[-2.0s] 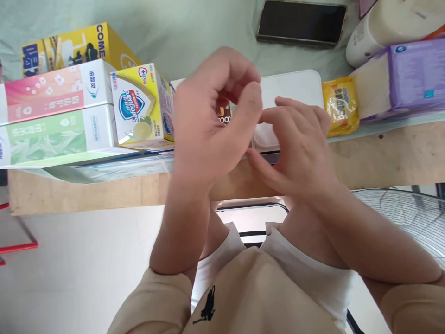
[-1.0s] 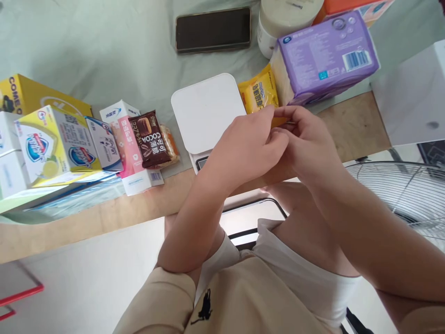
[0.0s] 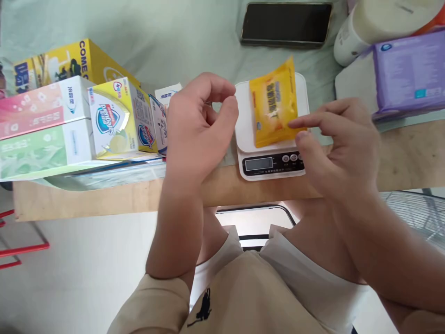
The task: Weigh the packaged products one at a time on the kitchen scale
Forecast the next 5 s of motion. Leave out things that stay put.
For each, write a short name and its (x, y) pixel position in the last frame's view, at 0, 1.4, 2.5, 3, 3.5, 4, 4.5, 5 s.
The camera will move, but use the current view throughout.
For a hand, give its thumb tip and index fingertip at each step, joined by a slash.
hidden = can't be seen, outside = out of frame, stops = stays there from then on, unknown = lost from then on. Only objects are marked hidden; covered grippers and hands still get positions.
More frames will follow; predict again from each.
yellow soap packet: (274, 106) (294, 110) (294, 110) (292, 108) (231, 192) (218, 194) (223, 197) (217, 183)
right hand: (301, 133)/(289, 127) (307, 140)/(317, 112) (283, 137)/(302, 98) (293, 140)/(285, 109) (237, 210)/(230, 195) (242, 209)/(222, 192) (238, 212)/(238, 203) (233, 203)/(227, 185)

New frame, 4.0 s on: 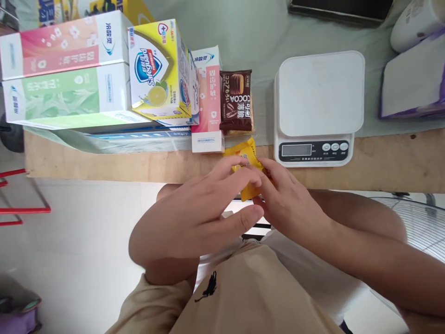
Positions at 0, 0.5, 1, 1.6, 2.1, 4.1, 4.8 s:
yellow soap packet: (245, 168) (250, 172) (245, 158) (253, 163) (216, 93) stops
purple tissue pack: (416, 79) (416, 79) (416, 79) (416, 79) (416, 79) hidden (396, 66)
left hand: (265, 203)/(259, 199) (273, 221)/(261, 212) (260, 200)/(255, 191) (253, 301)/(265, 227) (209, 241)/(223, 195) unknown
right hand: (264, 189)/(247, 168) (259, 191)/(259, 183) (254, 182)/(249, 163) (278, 192)/(266, 196) (231, 107)/(230, 118) unknown

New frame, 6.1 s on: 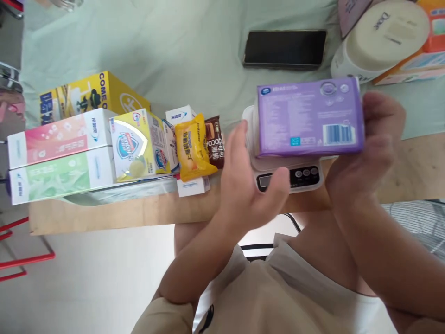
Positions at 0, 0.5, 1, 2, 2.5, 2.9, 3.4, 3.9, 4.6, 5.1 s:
purple tissue pack: (307, 118) hidden outside (43, 128) (35, 144) stops
cream Dove jar: (381, 42) (381, 42) (381, 42) (381, 42) (381, 42) (381, 42) (381, 42) (371, 40) (317, 118) (312, 122)

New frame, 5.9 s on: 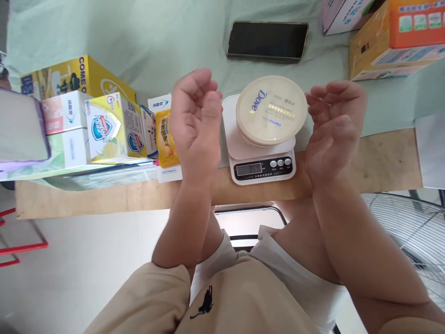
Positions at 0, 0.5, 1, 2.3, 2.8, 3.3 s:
cream Dove jar: (271, 111) (271, 111) (269, 115) (125, 76) (130, 82) (127, 78)
left hand: (208, 100)/(203, 74) (219, 100)/(210, 81) (233, 123)/(240, 112) unknown
right hand: (336, 123)/(325, 91) (332, 124)/(326, 90) (256, 155)/(296, 91) (138, 103)/(114, 64) (126, 81)/(119, 64) (110, 42)/(113, 44)

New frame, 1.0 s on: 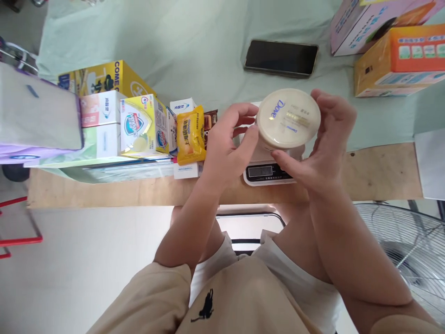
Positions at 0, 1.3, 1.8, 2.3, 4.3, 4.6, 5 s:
cream Dove jar: (287, 121) (154, 79) (156, 85) (156, 81) stops
white Su-per Meal box: (431, 162) hidden hidden hidden outside (387, 67) (301, 108)
right hand: (271, 156)/(314, 101) (162, 104)/(145, 69) (153, 84)/(147, 69) (147, 50)/(147, 52) unknown

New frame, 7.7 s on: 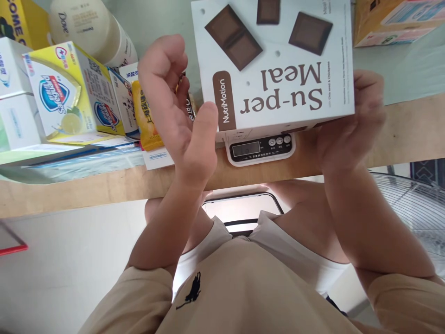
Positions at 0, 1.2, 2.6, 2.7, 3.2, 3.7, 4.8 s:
white Su-per Meal box: (274, 61) outside outside outside outside stops
left hand: (224, 100)/(188, 54) (149, 92)/(152, 37) (104, 20)/(149, 24) (110, 20)/(150, 21) (139, 46)/(149, 27) (149, 42)/(168, 20) outside
right hand: (374, 98)/(333, 87) outside/(385, 13) outside outside outside outside outside

